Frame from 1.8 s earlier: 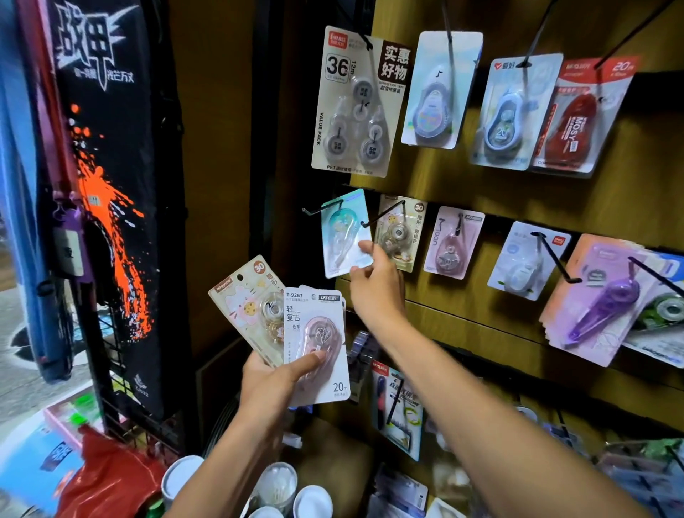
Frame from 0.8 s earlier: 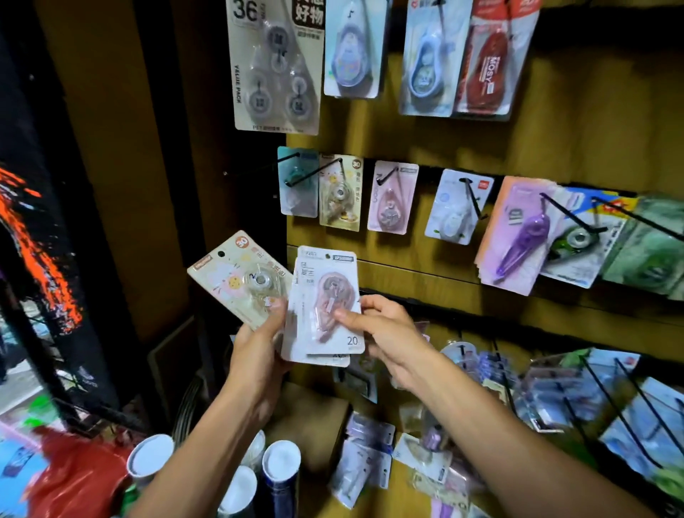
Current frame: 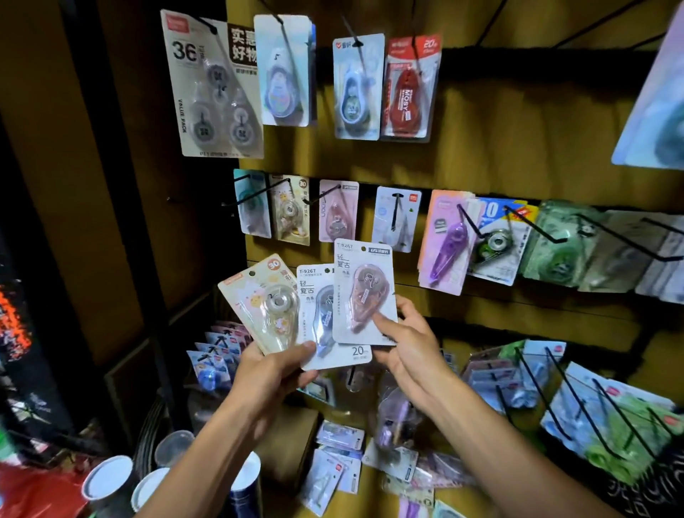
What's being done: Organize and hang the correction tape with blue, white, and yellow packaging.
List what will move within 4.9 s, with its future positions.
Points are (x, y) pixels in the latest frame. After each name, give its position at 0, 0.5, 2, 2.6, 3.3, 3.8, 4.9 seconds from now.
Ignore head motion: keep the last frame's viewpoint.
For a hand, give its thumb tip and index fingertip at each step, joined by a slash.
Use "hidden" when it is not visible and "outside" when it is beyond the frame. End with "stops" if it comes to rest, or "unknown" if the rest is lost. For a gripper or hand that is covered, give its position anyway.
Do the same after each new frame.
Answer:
pink correction tape on white card: (364, 293) (431, 298) outside outside outside outside outside
blue correction tape on white card: (325, 317) (387, 310) outside outside outside (646, 337) outside
yellow cartoon correction tape pack: (265, 304) (338, 297) (682, 342) (667, 332) (644, 327) (587, 314) outside
left hand: (314, 344)/(307, 330) (378, 353)/(373, 339) outside/(672, 383) (673, 395)/(649, 371) (658, 390)/(633, 364) (606, 375)/(582, 352) (680, 381)/(673, 367)
right hand: (370, 317)/(371, 301) (436, 322)/(435, 321) outside outside outside outside outside

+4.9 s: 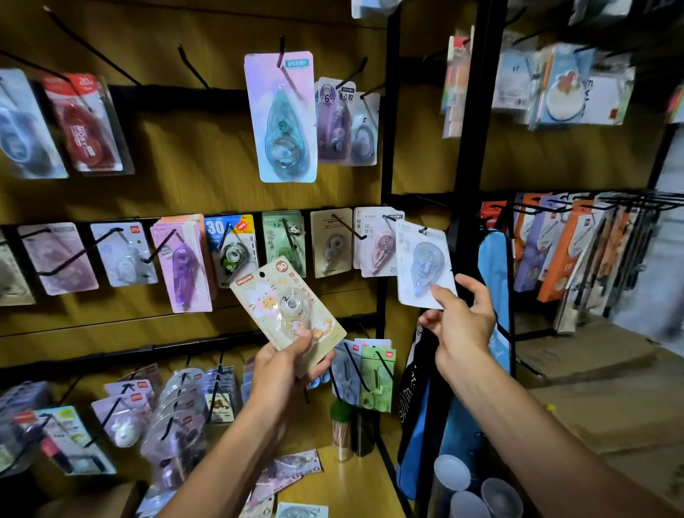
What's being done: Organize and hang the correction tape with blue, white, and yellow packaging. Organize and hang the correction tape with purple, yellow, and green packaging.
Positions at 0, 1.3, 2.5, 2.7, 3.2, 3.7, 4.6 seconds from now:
blue correction tape on white card: (425, 266) (356, 253) hidden hidden hidden hidden hidden
yellow cartoon correction tape pack: (286, 314) (174, 334) outside outside outside outside hidden
left hand: (312, 335)/(311, 326) (189, 354)/(182, 339) outside outside outside outside outside
right hand: (434, 288)/(450, 277) (217, 344)/(213, 351) outside outside outside outside/(6, 422) outside

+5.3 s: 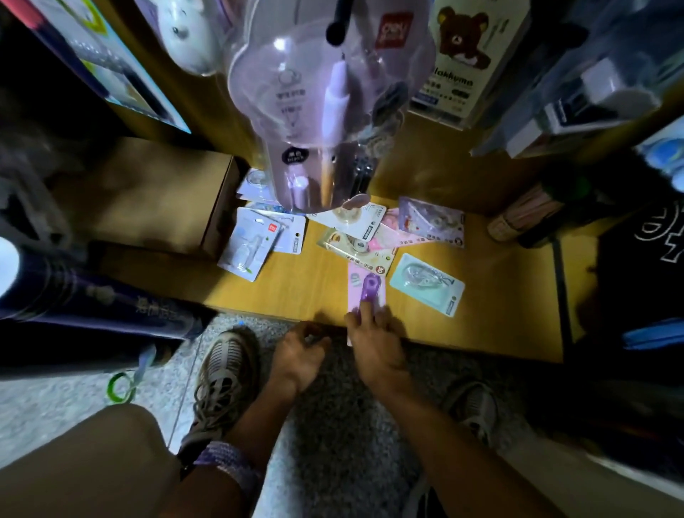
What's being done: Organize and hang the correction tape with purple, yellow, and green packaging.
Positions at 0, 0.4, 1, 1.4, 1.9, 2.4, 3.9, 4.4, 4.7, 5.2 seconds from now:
purple correction tape on pink card: (367, 293) (319, 323) (283, 326) (278, 323) (266, 318) (298, 323) (295, 296) (263, 310) (140, 374) hidden
beige correction tape on white card: (351, 217) (351, 217) (357, 223) (341, 288) (344, 317) (330, 362) (336, 355) (324, 382) (268, 468) hidden
yellow cartoon correction tape pack: (357, 250) (357, 250) (338, 244) (357, 321) (408, 303) (408, 303) (343, 286) (327, 284) (276, 292) hidden
mint green correction tape pack: (426, 284) (426, 284) (426, 284) (426, 284) (426, 284) (426, 284) (427, 299) (391, 329) (342, 378) hidden
left hand: (326, 341)/(326, 334) (335, 324)/(336, 327) (289, 326)/(286, 314) (289, 323)/(282, 310) (276, 319)/(273, 312) (313, 314)/(327, 319) (333, 335)/(320, 308) (313, 364)/(299, 323) (235, 477)/(213, 406) unknown
right hand: (358, 360)/(355, 344) (332, 390)/(321, 358) (353, 277)/(343, 244) (380, 342)/(366, 312) (360, 341)/(346, 318) (352, 353)/(330, 345) (415, 318)/(443, 304) (390, 374)/(411, 338) (364, 445)/(381, 379) unknown

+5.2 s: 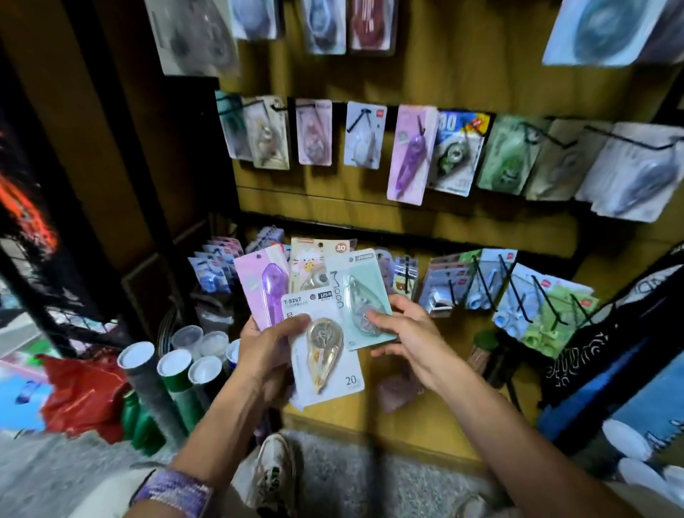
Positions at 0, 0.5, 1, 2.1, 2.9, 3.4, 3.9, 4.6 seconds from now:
purple correction tape on pink card: (267, 292) (248, 233) (206, 226) (210, 208) (305, 224) (442, 229) (511, 214) (522, 216)
beige correction tape on white card: (322, 347) (317, 287) (279, 267) (271, 246) (364, 278) (529, 294) outside outside
yellow cartoon correction tape pack: (316, 266) (297, 198) (252, 196) (254, 185) (352, 201) (476, 223) (544, 212) (548, 217)
mint green correction tape pack: (360, 298) (338, 243) (297, 149) (316, 135) stops
left hand: (308, 319)/(302, 298) (300, 252)/(291, 238) (258, 240)/(244, 229) (251, 222)/(241, 213) (333, 226)/(335, 227) (484, 256)/(478, 241) (552, 230)/(535, 224) (562, 236)/(542, 225)
right hand: (366, 313)/(366, 303) (344, 251)/(340, 252) (299, 156)/(306, 163) (299, 149)/(318, 142) (358, 250)/(363, 220) (533, 252)/(552, 282) outside outside

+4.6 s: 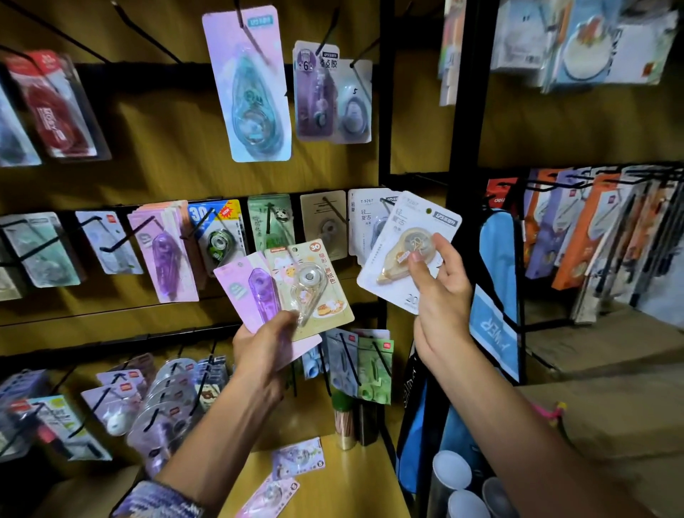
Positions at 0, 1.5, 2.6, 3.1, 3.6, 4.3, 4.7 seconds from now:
purple correction tape on pink card: (260, 304) (159, 338) outside outside outside outside outside
beige correction tape on white card: (407, 252) (370, 239) stops
yellow cartoon correction tape pack: (308, 287) (220, 323) outside outside outside outside outside
left hand: (298, 316)/(288, 305) (181, 344)/(190, 335) outside outside outside outside outside
right hand: (407, 255)/(428, 234) (225, 352)/(225, 361) outside outside outside outside outside

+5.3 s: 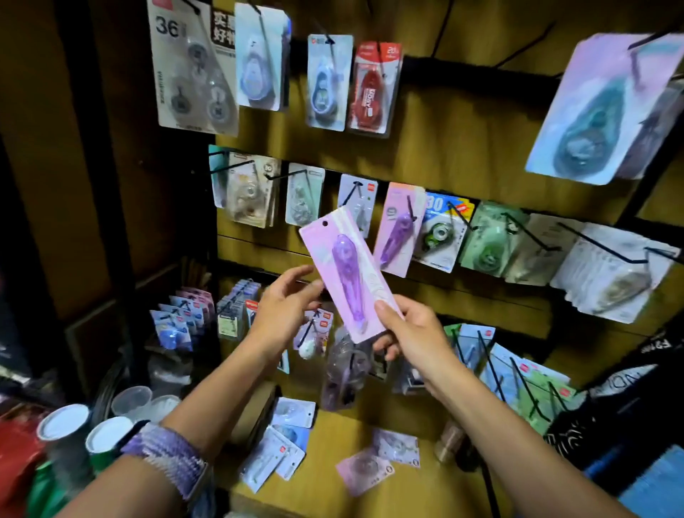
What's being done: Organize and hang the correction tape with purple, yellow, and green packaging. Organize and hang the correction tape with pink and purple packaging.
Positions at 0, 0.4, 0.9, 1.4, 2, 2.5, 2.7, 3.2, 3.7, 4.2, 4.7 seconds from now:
purple correction tape on pink card: (349, 274) (414, 278) (433, 275) (443, 274) (432, 274) (422, 266) (413, 243) (405, 240) (405, 240) hidden hidden
left hand: (321, 283)/(318, 271) (353, 340)/(333, 293) (353, 338)/(329, 289) (352, 335)/(329, 289) (355, 338)/(334, 292) (353, 336)/(333, 290) (350, 333)/(330, 287) (334, 314)/(313, 271) (333, 446)/(306, 393) (340, 492)/(325, 454) (338, 486)/(334, 463)
right hand: (375, 304)/(366, 306) (445, 305)/(434, 308) (464, 308)/(449, 309) (472, 305)/(472, 284) (455, 309)/(448, 292) (430, 305)/(436, 276) (407, 278)/(420, 254) (397, 308)/(417, 281) outside/(402, 465) outside/(375, 485) (372, 492)/(369, 460)

